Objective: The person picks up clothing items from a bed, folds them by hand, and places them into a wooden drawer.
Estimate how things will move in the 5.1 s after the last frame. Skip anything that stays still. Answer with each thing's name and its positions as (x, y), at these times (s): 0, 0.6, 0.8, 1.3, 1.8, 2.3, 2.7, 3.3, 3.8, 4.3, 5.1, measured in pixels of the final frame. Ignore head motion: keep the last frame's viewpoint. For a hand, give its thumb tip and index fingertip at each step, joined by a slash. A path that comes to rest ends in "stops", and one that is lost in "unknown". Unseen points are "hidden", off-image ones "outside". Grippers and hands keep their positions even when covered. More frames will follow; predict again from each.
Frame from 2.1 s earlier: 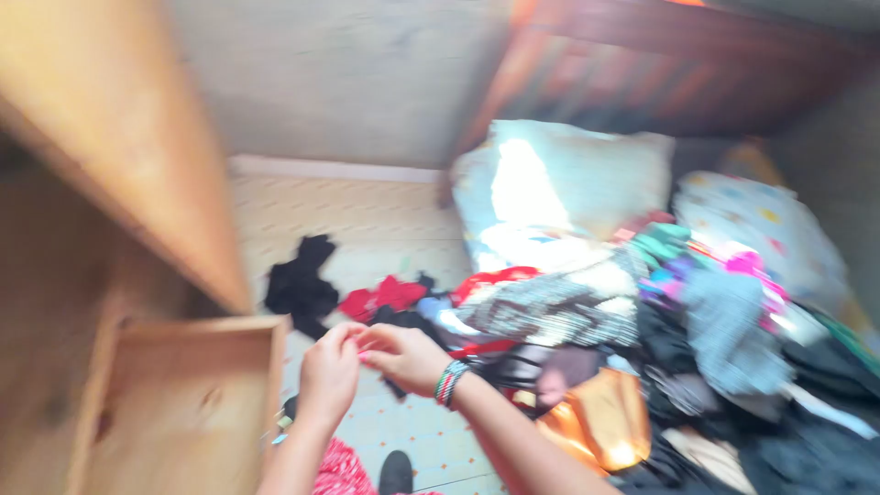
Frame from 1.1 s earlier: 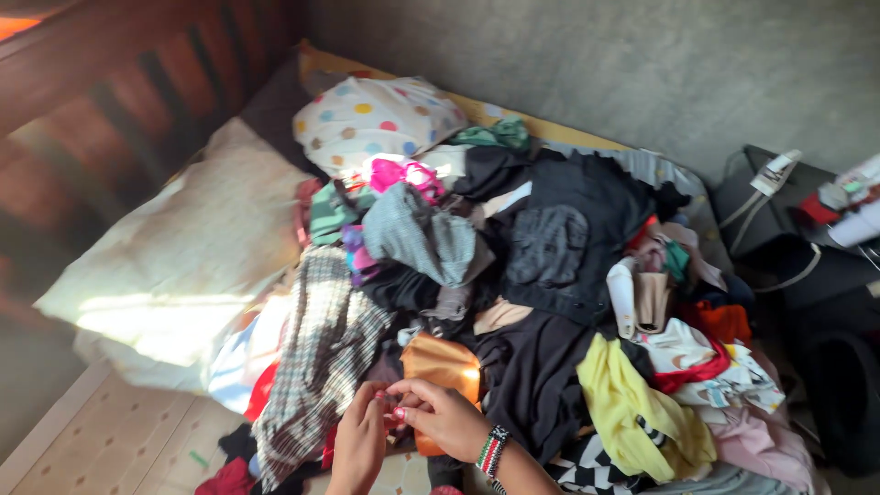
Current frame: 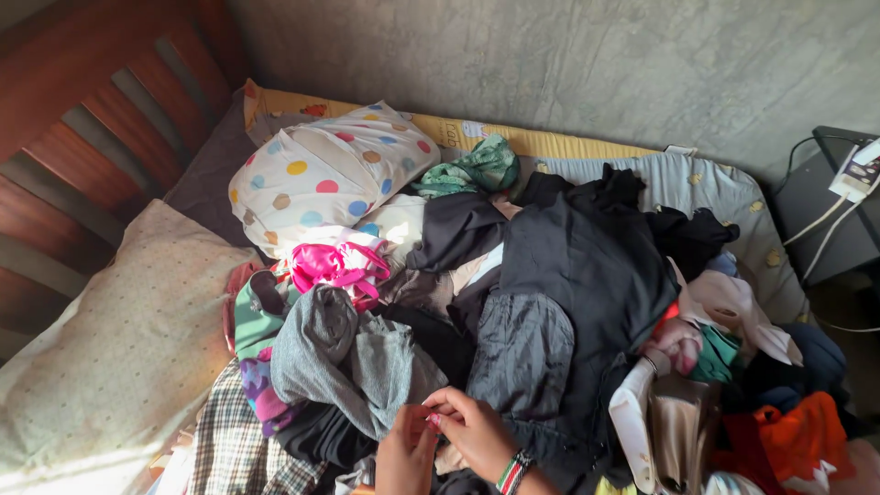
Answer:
black jeans: (432, 346) (432, 346) (432, 346) (416, 345) (399, 346) (405, 428) outside outside outside outside hidden
grey knit garment: (351, 360) (331, 343) (316, 322) (319, 327) (327, 358) stops
left hand: (432, 424)/(428, 415) (375, 402)/(392, 358) (353, 376)/(362, 332) (356, 407)/(356, 353) (370, 389)/(360, 369) (397, 414)/(378, 445) (419, 465)/(393, 490) outside outside outside outside
right hand: (435, 420)/(427, 409) (450, 421)/(457, 424) (428, 427)/(451, 444) (441, 395)/(454, 403) (427, 376)/(434, 385) (456, 432)/(470, 441) (433, 431)/(423, 439) outside outside outside outside

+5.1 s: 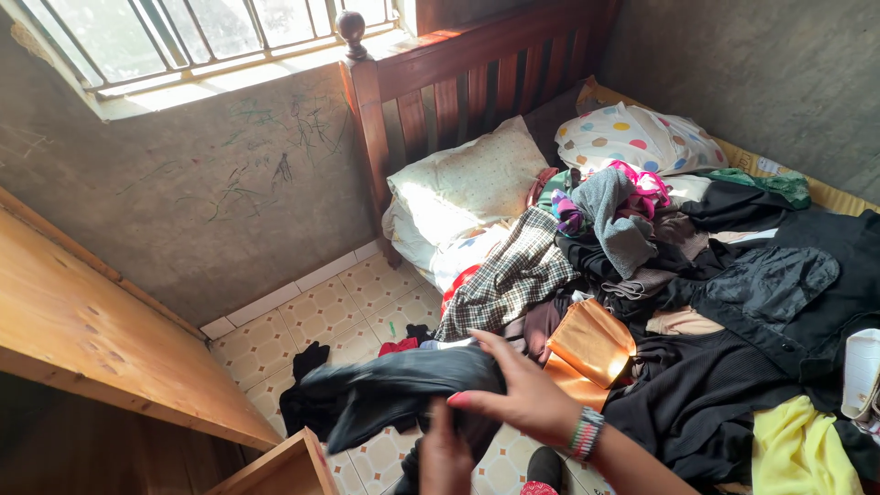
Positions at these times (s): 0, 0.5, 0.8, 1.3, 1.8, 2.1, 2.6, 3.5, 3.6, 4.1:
black jeans: (413, 392) (473, 394) (472, 354) (484, 367) (474, 336) (476, 329) (468, 293) (480, 355) (486, 352) (485, 372)
left hand: (456, 427)/(450, 388) (521, 462)/(531, 430) (507, 432)/(526, 410) (480, 386)/(482, 378) (397, 360)/(409, 347) (400, 324)/(415, 315) (491, 345)/(468, 304) (414, 324)/(430, 302) (421, 350)/(451, 345) (423, 362)/(385, 350)
right hand: (461, 400)/(474, 331) (509, 351)/(497, 323) (474, 377)/(497, 323) (501, 370)/(498, 363) (560, 315)/(546, 304) (567, 306)/(545, 304) (514, 333)/(464, 311) (539, 322)/(524, 316) (537, 313)/(522, 309) (529, 358)/(514, 292)

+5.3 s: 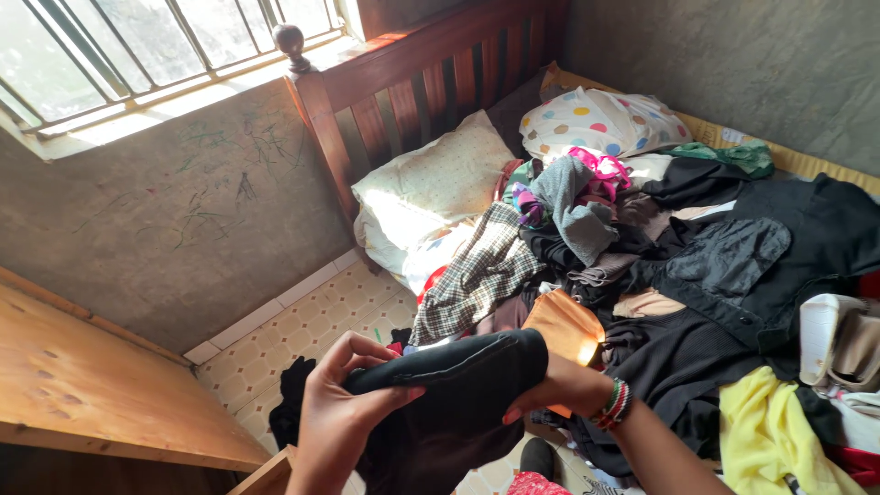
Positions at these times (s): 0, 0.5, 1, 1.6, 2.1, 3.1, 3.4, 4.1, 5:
black jeans: (447, 399) (443, 392) (455, 358) (431, 364) (444, 386) (428, 395) (417, 401) (446, 375) (431, 372)
left hand: (415, 388)/(395, 363) (341, 376)/(381, 365) (401, 382)/(380, 344) (383, 399)/(323, 345) (381, 388)/(369, 364) (342, 359)/(378, 369) (292, 363)/(361, 375) (366, 391)/(390, 381) (376, 387)/(288, 358)
right hand: (506, 423)/(470, 359) (503, 348)/(506, 314) (518, 314)/(522, 269) (503, 301)/(479, 287) (490, 349)/(464, 290) (493, 377)/(476, 346) (489, 351)/(470, 340) (497, 310)/(492, 304) (511, 279)/(499, 272)

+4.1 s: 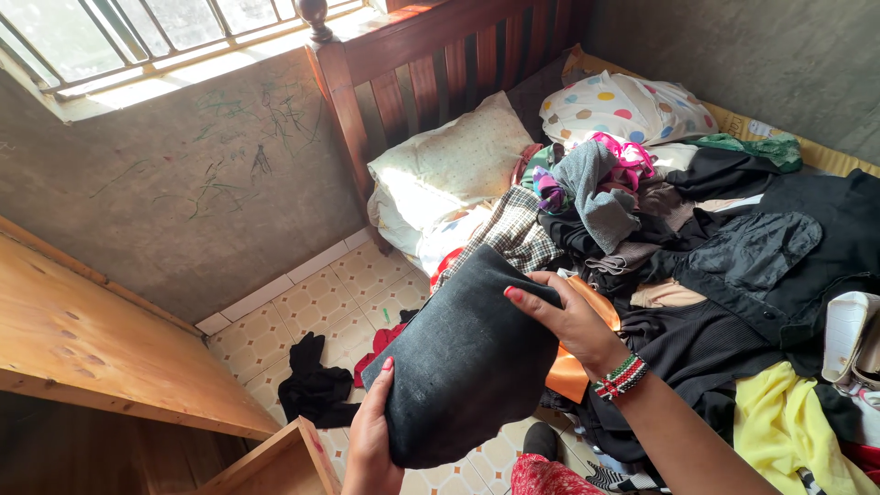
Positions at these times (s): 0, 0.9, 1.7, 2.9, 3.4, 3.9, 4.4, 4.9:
black jeans: (465, 360) (454, 357) (421, 371) (431, 373) (418, 390) (453, 378) (460, 370) (436, 364)
left hand: (384, 372)/(407, 363) (400, 368)/(314, 334) (372, 380)/(370, 366) (347, 349)/(360, 347) (310, 348)/(350, 370) (397, 401)/(324, 350) (411, 395)/(403, 359) (367, 391)/(374, 374)
right hand: (521, 298)/(515, 291) (538, 267)/(525, 260) (503, 310)/(518, 256) (522, 279)/(492, 280) (481, 308)/(471, 302) (503, 278)/(488, 299) (514, 285)/(490, 291) (501, 316)/(485, 291)

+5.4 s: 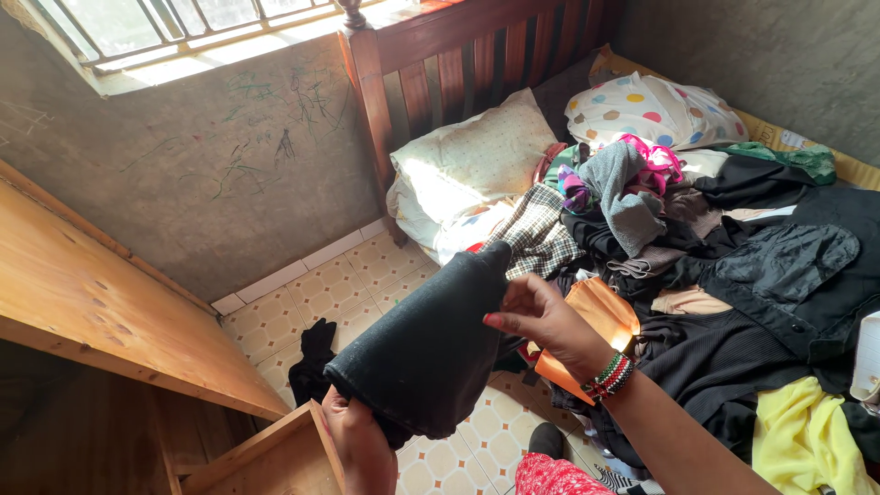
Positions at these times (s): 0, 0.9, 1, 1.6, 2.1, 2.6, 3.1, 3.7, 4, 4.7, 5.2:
black jeans: (429, 346) (440, 367) (437, 363) (441, 375) (458, 335) (459, 347) (473, 328) (488, 328) (488, 324) (476, 332) (482, 342)
left hand: (369, 376)/(377, 359) (352, 328)/(365, 337) (352, 328)/(356, 348) (326, 326)/(348, 345) (359, 338)/(365, 336) (351, 338)/(351, 325) (391, 347)/(377, 337) (402, 339)/(415, 335) (395, 330)/(405, 332) (411, 346)/(411, 317) (413, 372)/(361, 310)
right hand: (493, 319)/(503, 300) (503, 298)/(481, 321) (503, 301)/(480, 322) (507, 298)/(482, 314) (540, 270)/(497, 285) (526, 292)/(499, 295) (554, 280)/(523, 281) (572, 269)/(537, 271) (580, 270)/(531, 272) (564, 273)/(523, 285) (559, 271)/(517, 282)

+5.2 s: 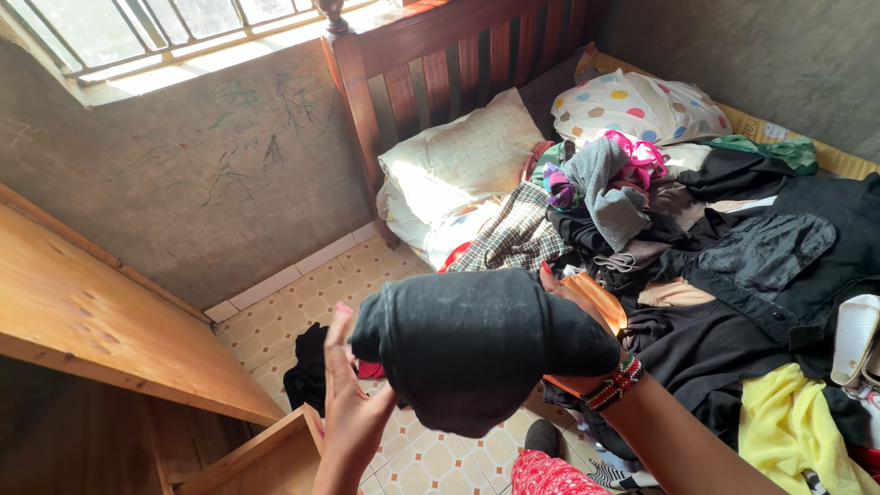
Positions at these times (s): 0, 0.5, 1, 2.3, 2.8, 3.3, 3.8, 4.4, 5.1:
black jeans: (470, 341) (473, 361) (436, 338) (420, 344) (437, 369) (445, 372) (443, 350) (447, 332) (449, 324)
left hand: (403, 373)/(349, 314) (434, 392)/(413, 356) (384, 349)/(385, 346) (333, 353)/(355, 331) (320, 329)/(363, 330) (373, 340)/(376, 330) (266, 358)/(278, 351) (361, 355)/(330, 334) (405, 358)/(323, 309)
right hand: (545, 268)/(504, 281) (547, 272)/(507, 281) (503, 333)/(502, 299) (502, 314)/(495, 295) (499, 289)/(487, 300) (508, 301)/(484, 316) (510, 315)/(488, 301) (518, 304)/(484, 299) (537, 282)/(501, 281)

